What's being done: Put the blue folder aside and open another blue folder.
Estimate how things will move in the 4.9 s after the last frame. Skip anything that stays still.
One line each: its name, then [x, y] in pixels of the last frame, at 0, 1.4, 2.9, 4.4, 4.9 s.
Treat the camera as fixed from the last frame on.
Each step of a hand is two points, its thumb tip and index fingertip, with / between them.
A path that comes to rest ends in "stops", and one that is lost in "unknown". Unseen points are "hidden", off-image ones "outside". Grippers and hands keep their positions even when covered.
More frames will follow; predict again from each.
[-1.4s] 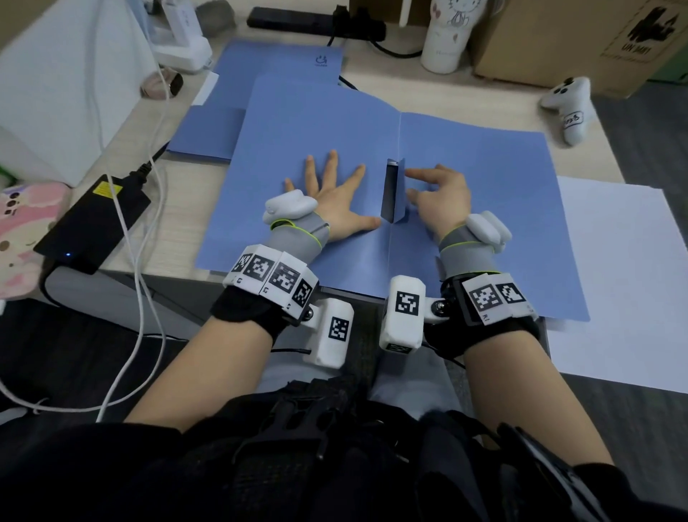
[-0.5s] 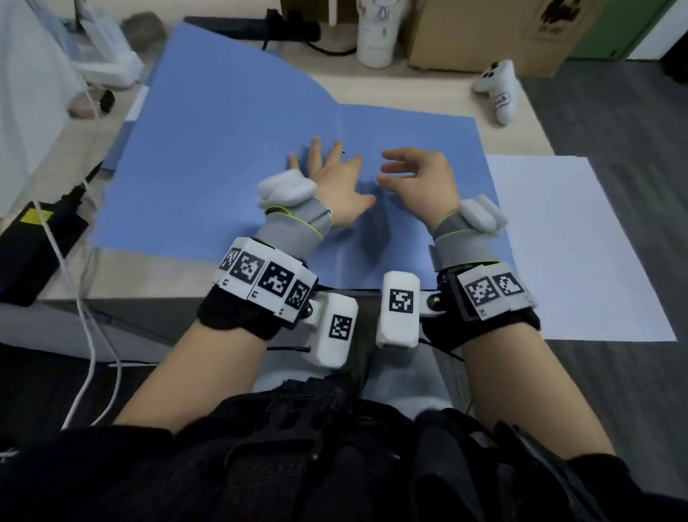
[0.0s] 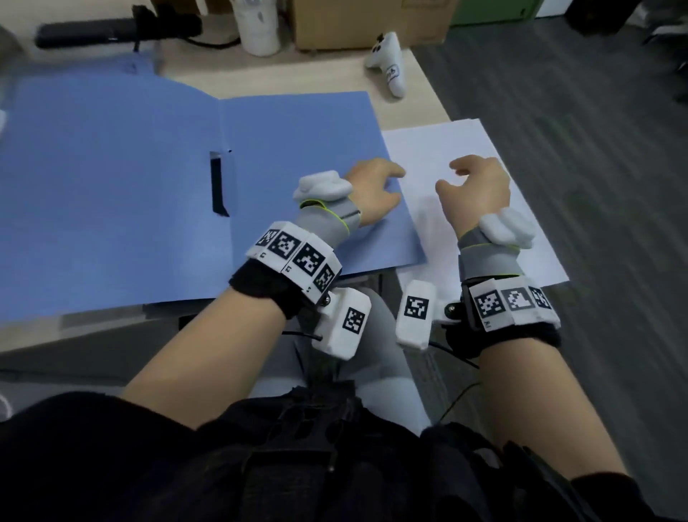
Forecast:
white paper sheets: [468, 210] [461, 175] [458, 148] [425, 55] [364, 69]
left hand: [393, 194]/[400, 172] [446, 175]/[433, 186] [461, 172]/[467, 178] [309, 24]/[311, 6] [243, 53]/[250, 42]
right hand: [446, 177]/[452, 162] [499, 197]/[518, 199] [477, 192]/[490, 184] [510, 73]/[501, 52] [386, 115]/[400, 108]

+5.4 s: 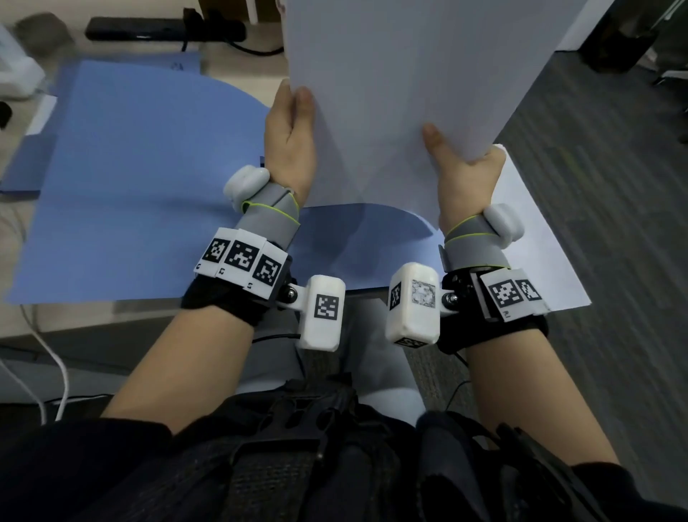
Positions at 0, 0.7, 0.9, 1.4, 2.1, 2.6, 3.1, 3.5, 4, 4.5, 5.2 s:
blue folder: [220, 194] [273, 223] [274, 225] [277, 224] [266, 172] [277, 199] [278, 185] [259, 159] [304, 132] [367, 176] [361, 193]
white paper sheets: [403, 92] [354, 166] [345, 179] [343, 190] [338, 196] [313, 232] [313, 232] [313, 232] [313, 232] [313, 232] hidden
left hand: [299, 99]/[317, 93] [260, 164]/[274, 159] [258, 175]/[273, 165] [252, 187]/[277, 172] [272, 207]/[280, 212] [218, 196]/[236, 177] [56, 222]/[72, 216] [63, 188]/[80, 183] [292, 164]/[296, 145] [355, 210]/[346, 185] [340, 223]/[348, 196]
right hand: [424, 126]/[436, 140] [385, 174]/[405, 182] [377, 185]/[396, 190] [381, 192]/[397, 195] [366, 201]/[395, 158] [271, 227]/[277, 220] [235, 223]/[274, 215] [207, 211]/[251, 198] [243, 163]/[286, 91] [441, 150]/[446, 131] [416, 228]/[435, 202]

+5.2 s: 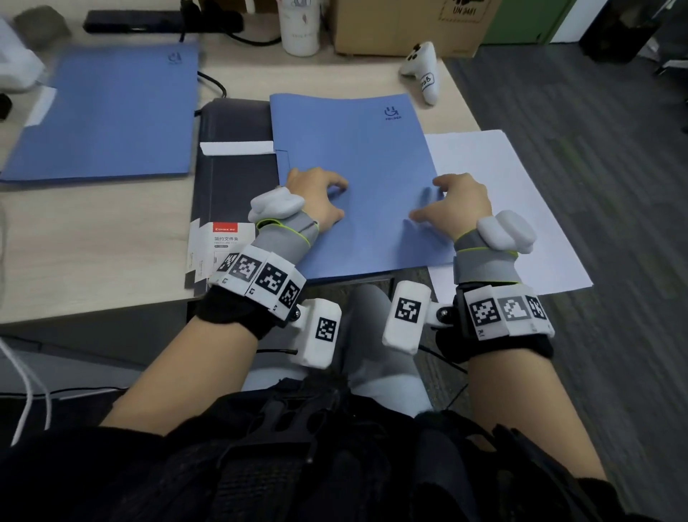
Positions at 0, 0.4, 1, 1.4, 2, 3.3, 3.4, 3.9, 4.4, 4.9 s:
blue folder: [360, 183] [350, 179] [336, 151] [334, 160] [336, 152] [304, 123] [297, 121] [220, 124] [117, 101] [106, 98]
white label strip: [237, 149] [237, 149] [237, 149] [228, 136] [220, 145] [218, 136] [213, 137] [141, 127] [34, 95] [31, 91]
left hand: [338, 207]/[346, 181] [318, 195]/[324, 167] [221, 117]/[226, 108] [214, 120]/[219, 125] [220, 123]/[218, 125] [205, 116]/[222, 123] [195, 117]/[205, 123] [140, 160]/[151, 150] [29, 129]/[45, 111] [9, 117]/[19, 101]
right hand: [414, 211]/[433, 186] [393, 166]/[412, 169] [385, 148]/[400, 136] [383, 153]/[401, 136] [383, 150]/[393, 129] [356, 134]/[366, 109] [348, 131]/[358, 108] [285, 124]/[300, 110] [192, 110]/[189, 96] [139, 100]/[175, 96]

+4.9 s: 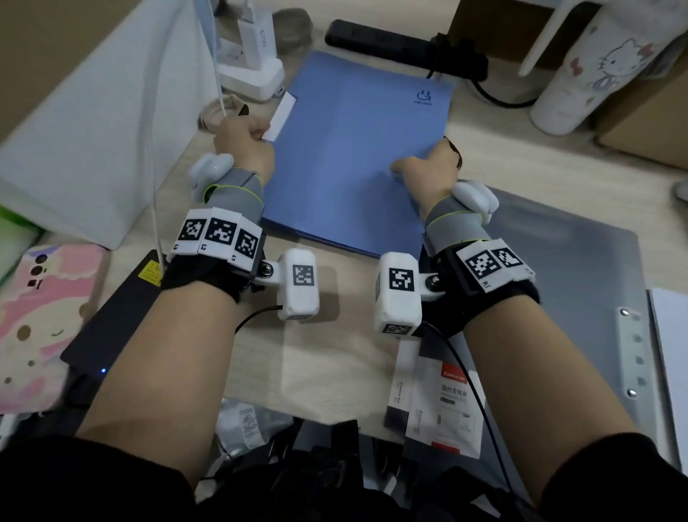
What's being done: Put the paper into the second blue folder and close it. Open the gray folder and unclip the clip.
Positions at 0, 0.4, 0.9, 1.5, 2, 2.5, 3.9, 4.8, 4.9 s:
blue folder: [353, 151] [352, 151] [323, 148] stops
translucent gray clip folder: [559, 280] [559, 280] [559, 280] [559, 280] [497, 299] [540, 292] [642, 314] [546, 366] [531, 357]
left hand: [256, 144]/[265, 124] [256, 146]/[264, 125] [318, 138]/[322, 107] [460, 278]/[444, 248] [488, 311]/[462, 290] [510, 302]/[496, 278] [579, 338]/[549, 327] [572, 277]/[572, 274] [485, 272]/[487, 283]
right hand: [387, 164]/[410, 156] [375, 168]/[403, 157] [420, 153]/[418, 136] [575, 281]/[568, 259] [591, 363]/[628, 343] outside outside outside/[540, 306] [541, 335]/[473, 295]

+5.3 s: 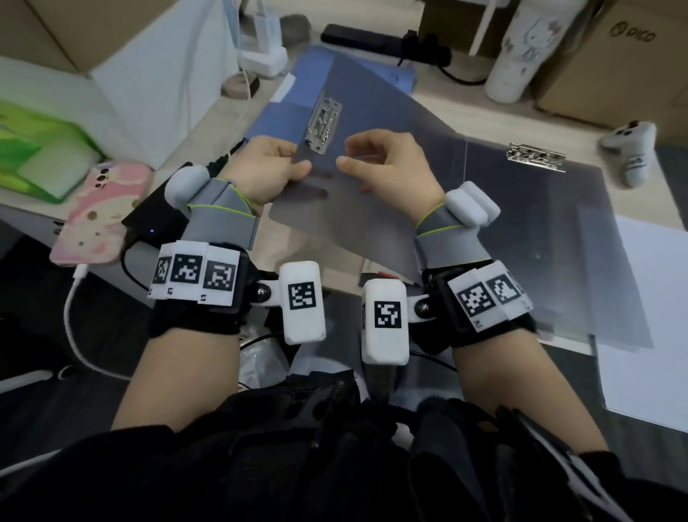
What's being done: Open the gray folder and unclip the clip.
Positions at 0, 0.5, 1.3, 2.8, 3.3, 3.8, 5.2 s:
translucent gray clip folder: [457, 205] [462, 201] [459, 216] [448, 223] [444, 222] [449, 233] [439, 241]
left hand: [309, 170]/[326, 170] [298, 194]/[298, 183] [300, 184]/[297, 185] [404, 149]/[400, 138] [492, 160]/[492, 156] [514, 143]/[518, 149] [566, 167]/[570, 166]
right hand: [336, 158]/[346, 146] [366, 182]/[419, 153] [364, 193]/[419, 163] [415, 177]/[437, 165] [507, 189]/[573, 176] stops

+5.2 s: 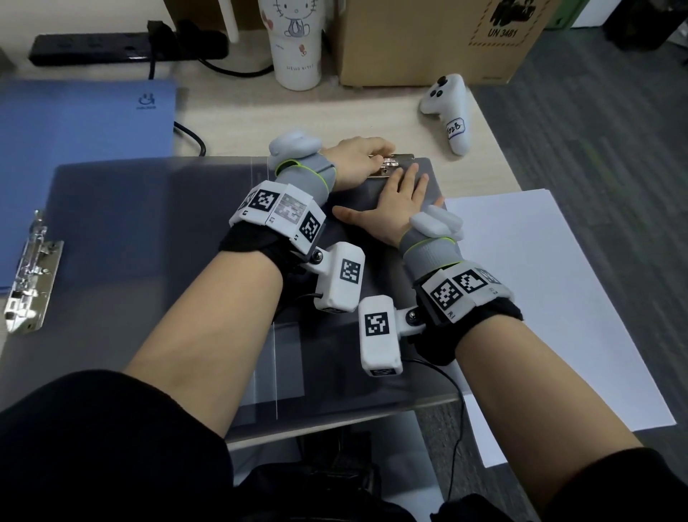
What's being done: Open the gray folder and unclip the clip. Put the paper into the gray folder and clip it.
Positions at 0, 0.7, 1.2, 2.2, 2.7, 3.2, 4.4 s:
translucent gray clip folder: [285, 291] [259, 299] [271, 289] stops
white paper sheets: [554, 296] [554, 296] [554, 296] [517, 265] [508, 253] [503, 254] [518, 239]
left hand: [383, 163]/[393, 155] [389, 175]/[412, 161] [468, 293]/[483, 279] [488, 303]/[491, 286] [511, 296]/[516, 293] [499, 289]/[507, 302] [502, 280]/[510, 291]
right hand: [332, 211]/[401, 168] [421, 204]/[419, 200] [529, 290]/[550, 267] [568, 302]/[565, 308] [495, 306]/[520, 311] [488, 307]/[513, 288] [548, 333]/[566, 299]

